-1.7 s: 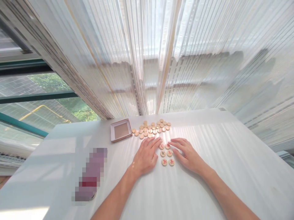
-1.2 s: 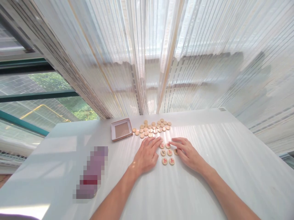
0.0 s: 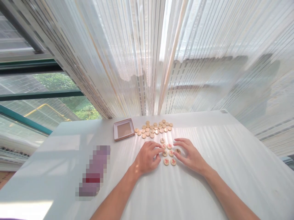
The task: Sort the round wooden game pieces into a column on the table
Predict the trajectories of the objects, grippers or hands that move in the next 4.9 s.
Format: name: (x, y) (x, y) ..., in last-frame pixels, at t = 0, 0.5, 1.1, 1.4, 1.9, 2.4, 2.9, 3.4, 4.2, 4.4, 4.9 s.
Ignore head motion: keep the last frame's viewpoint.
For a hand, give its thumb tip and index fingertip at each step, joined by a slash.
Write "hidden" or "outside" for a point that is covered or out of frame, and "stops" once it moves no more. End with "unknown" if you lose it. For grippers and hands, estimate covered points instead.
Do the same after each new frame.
round wooden piece with black character: (152, 135) (152, 135) (152, 135) (152, 135) (152, 135) (152, 135) (152, 135) (152, 135) (155, 134) (160, 142) (157, 168)
left hand: (156, 154)/(165, 152) (157, 155)/(166, 154) (166, 160)/(162, 156) (165, 160)/(161, 156) (162, 157)/(161, 155) (147, 140)/(150, 137) (150, 147)/(156, 138) (145, 170)/(153, 165) (158, 136)/(158, 133) (162, 143)/(162, 140) (155, 174)/(157, 170)
right hand: (176, 152)/(174, 147) (174, 152)/(172, 146) (174, 158)/(172, 144) (174, 156)/(173, 143) (174, 155)/(173, 144) (180, 144)/(176, 141) (183, 141)/(179, 141) (182, 144)/(178, 142) (172, 159)/(168, 154) (173, 156)/(169, 152) (165, 176)/(158, 175)

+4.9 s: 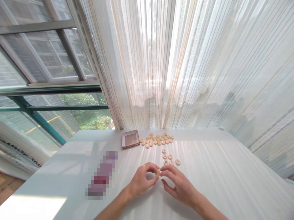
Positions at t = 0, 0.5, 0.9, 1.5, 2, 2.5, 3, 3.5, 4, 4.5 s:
right hand: (166, 179)/(160, 176) (164, 180)/(157, 180) (163, 175)/(160, 176) (160, 174)/(159, 173) (161, 177)/(158, 173) (160, 181)/(159, 177) (160, 179)/(159, 177) stops

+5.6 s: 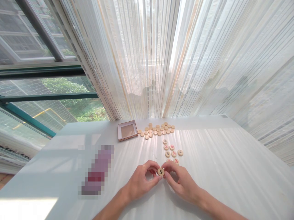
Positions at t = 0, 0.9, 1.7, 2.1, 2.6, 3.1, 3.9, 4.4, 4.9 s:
left hand: (161, 178)/(161, 171) (159, 174)/(159, 171) (159, 171)/(159, 175) (159, 173)/(161, 169) (161, 177)/(162, 169) (161, 183)/(164, 175) (161, 176)/(162, 168) (159, 173)/(162, 169) (161, 174)/(160, 175)
right hand: (165, 172)/(162, 172) (164, 177)/(162, 173) (164, 180)/(163, 178) (164, 175)/(162, 172) (165, 173)/(162, 173) (163, 177)/(166, 178) (165, 175)/(162, 171) (164, 178)/(162, 173) (164, 181)/(162, 179)

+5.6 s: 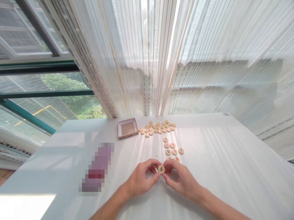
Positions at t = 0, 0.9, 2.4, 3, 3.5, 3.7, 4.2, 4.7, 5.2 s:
round wooden piece with black character: (161, 169) (163, 174) (183, 148) (173, 174) (171, 172) stops
left hand: (161, 173)/(163, 166) (162, 181)/(164, 174) (158, 171)/(160, 171) (158, 172)/(161, 172) (158, 172)/(161, 173) stops
right hand: (165, 174)/(163, 171) (163, 174)/(167, 177) (184, 148)/(184, 148) (174, 173)/(183, 176) (172, 172)/(179, 175) (174, 178)/(172, 171) (173, 172)/(172, 173) (174, 173)/(172, 171) (178, 162)/(170, 162)

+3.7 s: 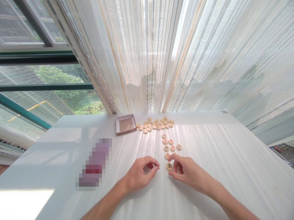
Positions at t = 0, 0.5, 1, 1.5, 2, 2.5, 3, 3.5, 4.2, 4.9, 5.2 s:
round wooden piece with red character: (172, 122) (172, 122) (172, 122) (172, 122) (172, 122) (172, 122) (173, 121) (181, 129) (156, 162) stops
left hand: (157, 168)/(160, 168) (157, 168)/(160, 169) (157, 168)/(160, 169) (157, 168)/(160, 169) (156, 168)/(160, 169) (155, 163)/(157, 165) (148, 156)/(151, 156) (147, 155)/(151, 155) (155, 163)/(157, 158) (155, 164)/(157, 160) (155, 164)/(157, 161)
right hand: (172, 172)/(170, 166) (171, 167)/(170, 168) (172, 168)/(170, 166) (176, 157)/(168, 157) (176, 158)/(167, 158) (185, 137)/(180, 133) (179, 125)/(172, 121) (181, 129)/(179, 129) (158, 163)/(156, 161) (163, 165)/(156, 161) (163, 163)/(159, 163)

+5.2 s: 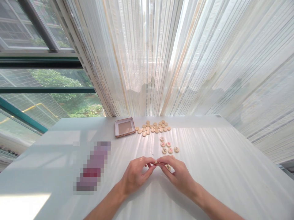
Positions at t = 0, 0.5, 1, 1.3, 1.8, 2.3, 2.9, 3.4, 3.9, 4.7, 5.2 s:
left hand: (154, 166)/(155, 163) (154, 167)/(157, 159) (153, 167)/(155, 158) (154, 166)/(157, 159) (154, 166)/(155, 160) (154, 166)/(155, 160) (155, 166)/(155, 159) (157, 169)/(158, 164) (156, 172)/(159, 166) (155, 168)/(156, 161) (159, 159)/(158, 158)

